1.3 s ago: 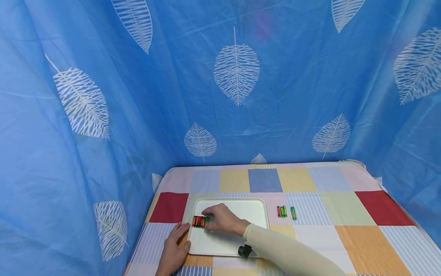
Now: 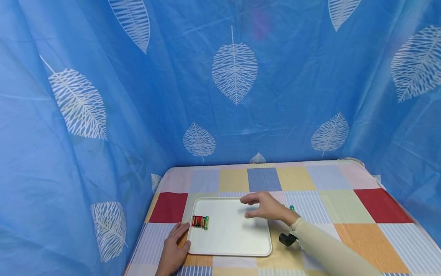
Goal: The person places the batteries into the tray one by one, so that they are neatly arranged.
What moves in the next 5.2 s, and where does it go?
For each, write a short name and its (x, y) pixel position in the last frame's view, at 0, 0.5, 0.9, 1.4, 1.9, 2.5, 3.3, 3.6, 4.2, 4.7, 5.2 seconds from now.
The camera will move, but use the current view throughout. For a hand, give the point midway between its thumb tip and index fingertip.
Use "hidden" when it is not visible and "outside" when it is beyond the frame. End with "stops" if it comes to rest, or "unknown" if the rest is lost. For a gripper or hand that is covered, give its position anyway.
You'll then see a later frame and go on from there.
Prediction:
teal-green AA battery: (292, 209) (292, 209) (292, 209) (292, 209) (292, 209) (292, 211) (292, 207) (284, 205) (265, 208) (248, 212) (232, 215)
right hand: (244, 209) (263, 207) (279, 207) (291, 207) (293, 210) (292, 210) (292, 206) (285, 204) (266, 207) (248, 212) (231, 216)

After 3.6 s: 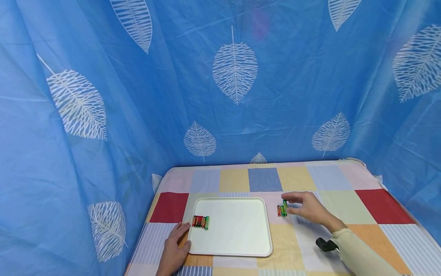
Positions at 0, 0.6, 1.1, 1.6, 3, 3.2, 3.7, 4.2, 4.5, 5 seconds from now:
teal-green AA battery: (285, 205) (266, 208) (248, 212) (232, 215) (209, 221) stops
right hand: (286, 204) (266, 207) (248, 213) (232, 216) (208, 223) (207, 223) (210, 222) (219, 217) (227, 215) (242, 212)

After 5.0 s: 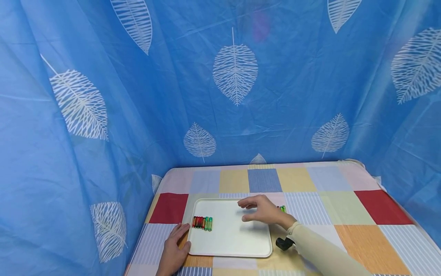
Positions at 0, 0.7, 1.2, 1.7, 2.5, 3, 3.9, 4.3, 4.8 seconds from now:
green and gold battery: (284, 209) (284, 209) (284, 209) (284, 209) (284, 209) (284, 210) (284, 210) (284, 207) (274, 204)
right hand: (242, 212) (268, 207) (284, 207) (288, 207) (285, 210) (284, 210) (285, 209) (284, 206) (275, 204)

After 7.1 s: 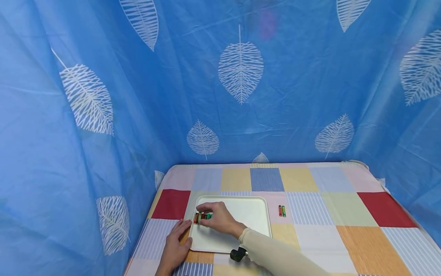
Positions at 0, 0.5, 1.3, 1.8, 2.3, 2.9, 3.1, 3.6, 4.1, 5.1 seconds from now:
right hand: (198, 217) (196, 217) (194, 218) (194, 217) (199, 211) (216, 205) (223, 204) (239, 205) (255, 204) (284, 205)

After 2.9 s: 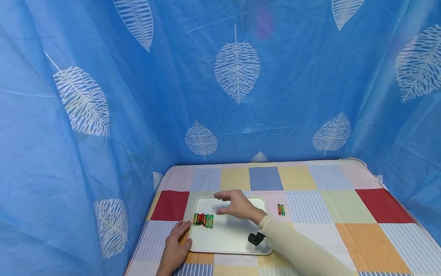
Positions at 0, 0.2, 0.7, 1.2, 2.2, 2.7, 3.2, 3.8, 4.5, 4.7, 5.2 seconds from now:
green and gold battery: (283, 209) (283, 209) (283, 209) (283, 209) (283, 209) (283, 209) (282, 209) (282, 208) (282, 207) (277, 202) (256, 203)
right hand: (215, 205) (222, 204) (238, 204) (254, 204) (283, 204) (285, 207) (283, 208) (282, 209) (282, 205) (278, 202) (257, 203)

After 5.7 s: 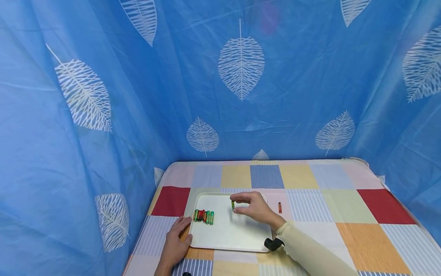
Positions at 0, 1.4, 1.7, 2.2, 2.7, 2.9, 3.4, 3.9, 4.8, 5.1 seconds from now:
green and gold battery: (233, 205) (198, 214) stops
right hand: (233, 205) (197, 215) (196, 215) (196, 216) (197, 215) (198, 213) (207, 207) (218, 204) (246, 201) (256, 201)

